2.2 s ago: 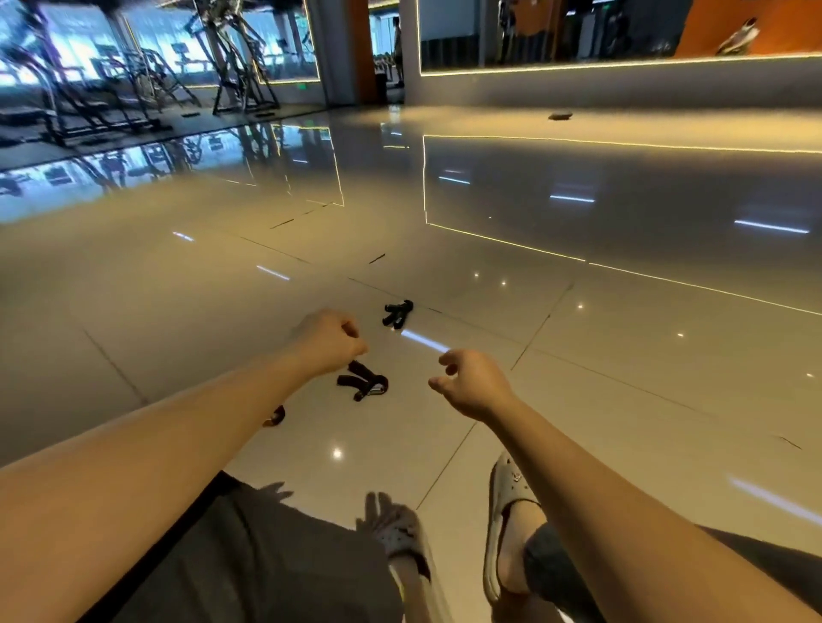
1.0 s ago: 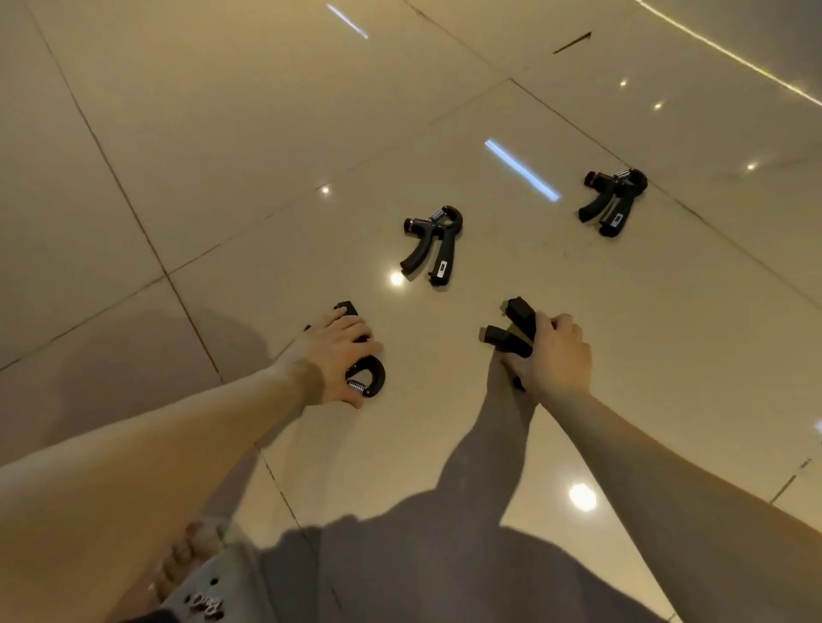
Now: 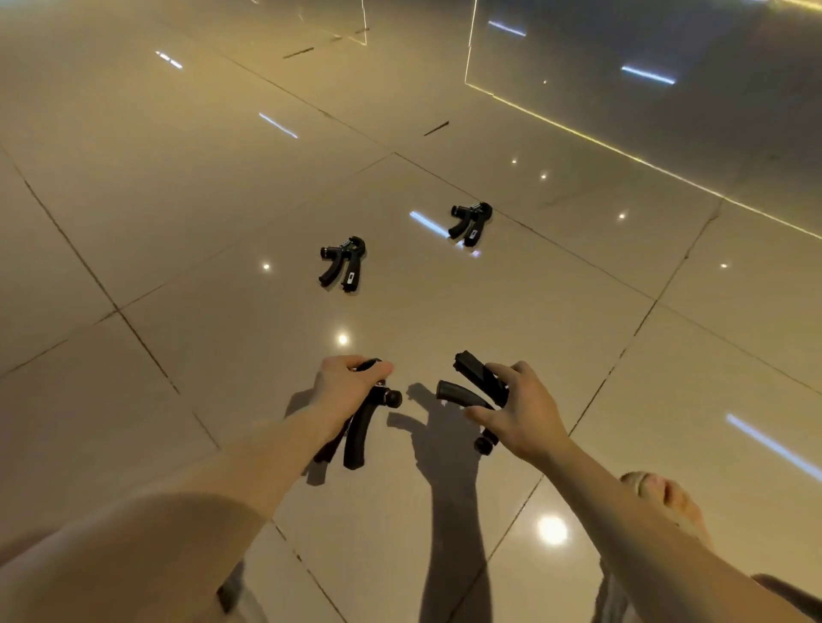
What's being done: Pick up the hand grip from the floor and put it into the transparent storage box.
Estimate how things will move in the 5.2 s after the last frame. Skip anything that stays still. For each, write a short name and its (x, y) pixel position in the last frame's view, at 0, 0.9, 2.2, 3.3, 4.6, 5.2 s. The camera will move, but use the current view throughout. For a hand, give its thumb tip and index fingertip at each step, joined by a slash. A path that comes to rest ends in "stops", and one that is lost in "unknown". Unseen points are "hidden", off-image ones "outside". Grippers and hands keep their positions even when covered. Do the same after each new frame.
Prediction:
black hand grip: (361, 411) outside hidden hidden outside outside

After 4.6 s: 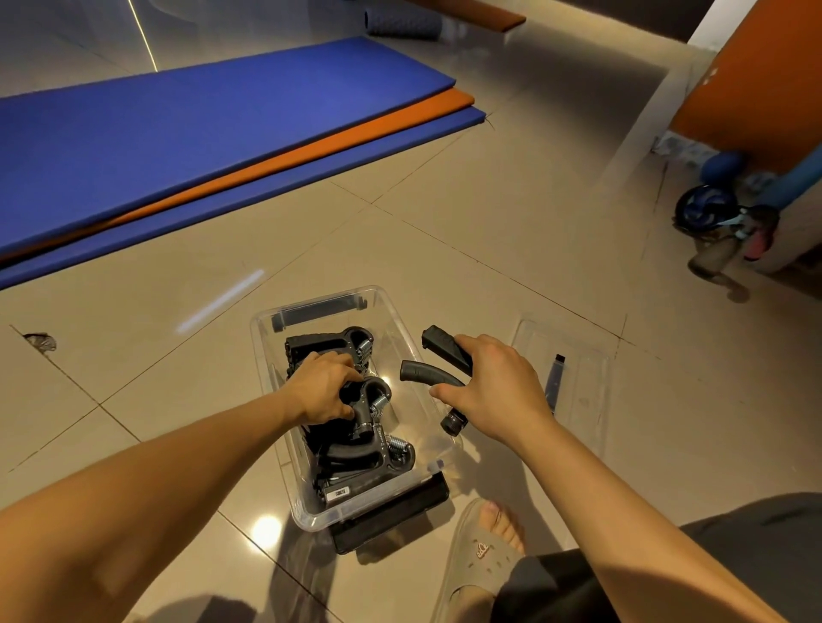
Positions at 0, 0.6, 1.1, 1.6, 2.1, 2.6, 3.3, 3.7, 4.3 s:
black hand grip: (446, 374) (442, 373) (439, 345) (418, 331) (405, 356) (372, 449) (371, 450) (349, 476) hidden
left hand: (358, 410)/(363, 371) (406, 346)/(410, 320) (404, 350)/(412, 327) (365, 308)/(373, 316) (405, 393)/(393, 329) (379, 470)/(366, 421) (368, 474)/(364, 423) (332, 478)/(318, 438) unknown
right hand: (431, 381)/(447, 342) (427, 382)/(442, 344) (432, 347)/(450, 301) (477, 326)/(464, 312) (457, 348)/(451, 347) (438, 422)/(443, 399) (445, 438)/(445, 397) (425, 464)/(443, 407) unknown

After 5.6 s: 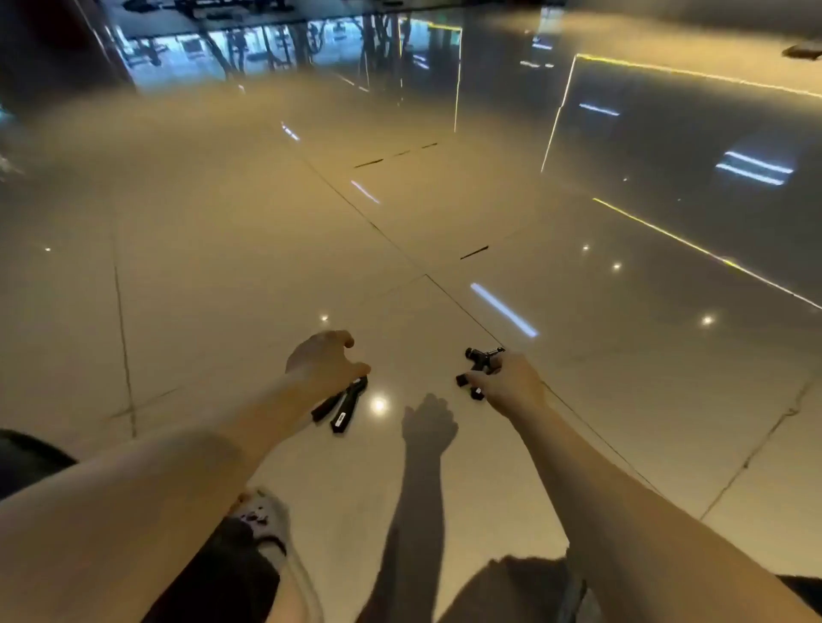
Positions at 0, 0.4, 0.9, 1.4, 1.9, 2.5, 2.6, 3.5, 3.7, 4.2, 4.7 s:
black hand grip: (342, 396) (345, 388) (349, 390) (381, 399) (485, 430) hidden hidden hidden hidden hidden hidden
black hand grip: (480, 370) (482, 357) (485, 363) (484, 409) (616, 446) hidden hidden hidden hidden hidden hidden
left hand: (370, 365)/(352, 343) (357, 394)/(334, 379) (359, 404)/(333, 374) (386, 420)/(366, 381) (491, 466)/(456, 389) unknown
right hand: (468, 374)/(480, 370) (455, 370)/(479, 359) (469, 382)/(499, 373) (481, 434)/(495, 424) (604, 488)/(622, 465) unknown

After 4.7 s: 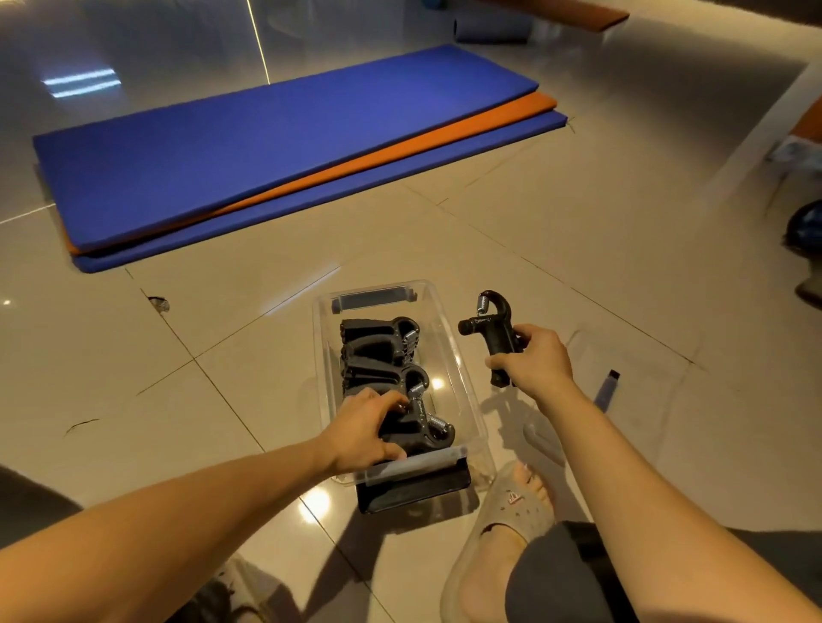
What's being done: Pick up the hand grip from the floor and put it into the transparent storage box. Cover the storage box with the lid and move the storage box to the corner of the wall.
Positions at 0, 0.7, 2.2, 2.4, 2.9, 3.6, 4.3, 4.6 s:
black hand grip: (493, 333) (477, 338) (411, 328) (408, 333) (394, 363) (392, 373) (393, 375) (400, 378)
clear lid with black handle: (606, 394) (606, 394) (606, 394) (606, 394) (606, 394) (606, 394) (604, 382) (581, 358)
left hand: (410, 451)/(408, 398) (400, 452)/(406, 388) (409, 357)/(408, 324) (397, 359)/(394, 297) (392, 382)/(387, 341) (392, 385)/(385, 348) (388, 389)/(381, 339) (412, 374)/(394, 333)
right hand: (486, 361)/(511, 325) (471, 367)/(489, 335) (452, 321)/(455, 319) (452, 331)/(457, 317) (466, 348)/(468, 342) (523, 411)/(534, 425) (545, 391)/(550, 392) (560, 377)/(567, 373)

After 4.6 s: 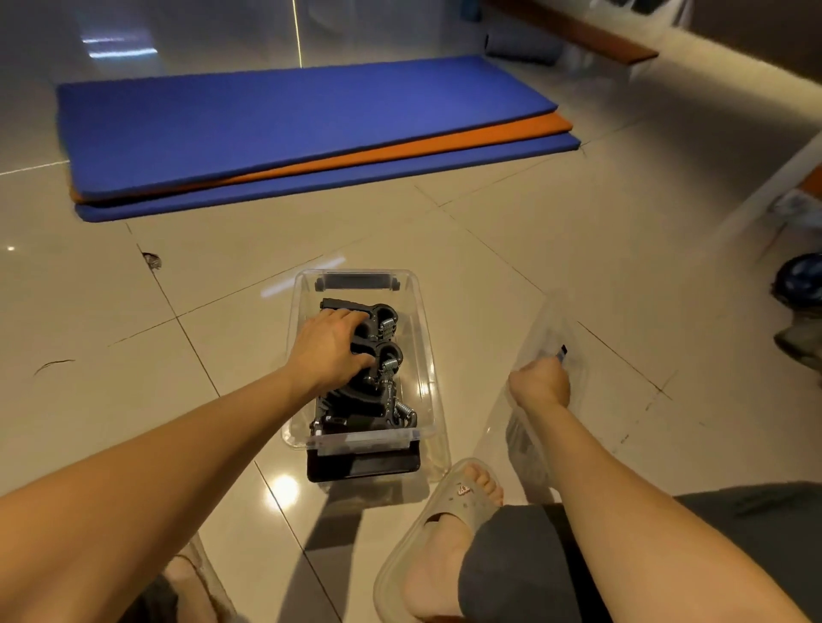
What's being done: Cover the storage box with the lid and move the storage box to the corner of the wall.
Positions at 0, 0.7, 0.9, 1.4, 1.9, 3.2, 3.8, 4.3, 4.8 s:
black hand grip: (365, 356) (367, 367) (367, 370) (369, 379) (369, 379) hidden hidden hidden hidden
clear lid with black handle: (546, 366) (572, 297) (601, 248) (462, 188) (384, 171) (375, 332) (376, 333) (380, 340) (353, 443)
transparent storage box: (362, 372) (362, 372) (362, 372) (362, 372) (362, 372) (362, 372) (368, 367) (367, 370) (320, 462)
left hand: (377, 354)/(367, 313) (503, 391)/(487, 318) (520, 372)/(508, 289) (384, 289)/(402, 305) (258, 267)/(275, 271) (287, 409)/(270, 408) (365, 416)/(358, 448) (360, 435)/(353, 456) outside
right hand: (521, 379)/(529, 378) (557, 344)/(549, 353) (565, 321)/(565, 326) (579, 276)/(568, 272) (490, 167)/(479, 176) (404, 271)/(402, 269) (360, 276)/(372, 277) (366, 281)/(370, 280) (302, 327)/(287, 329)

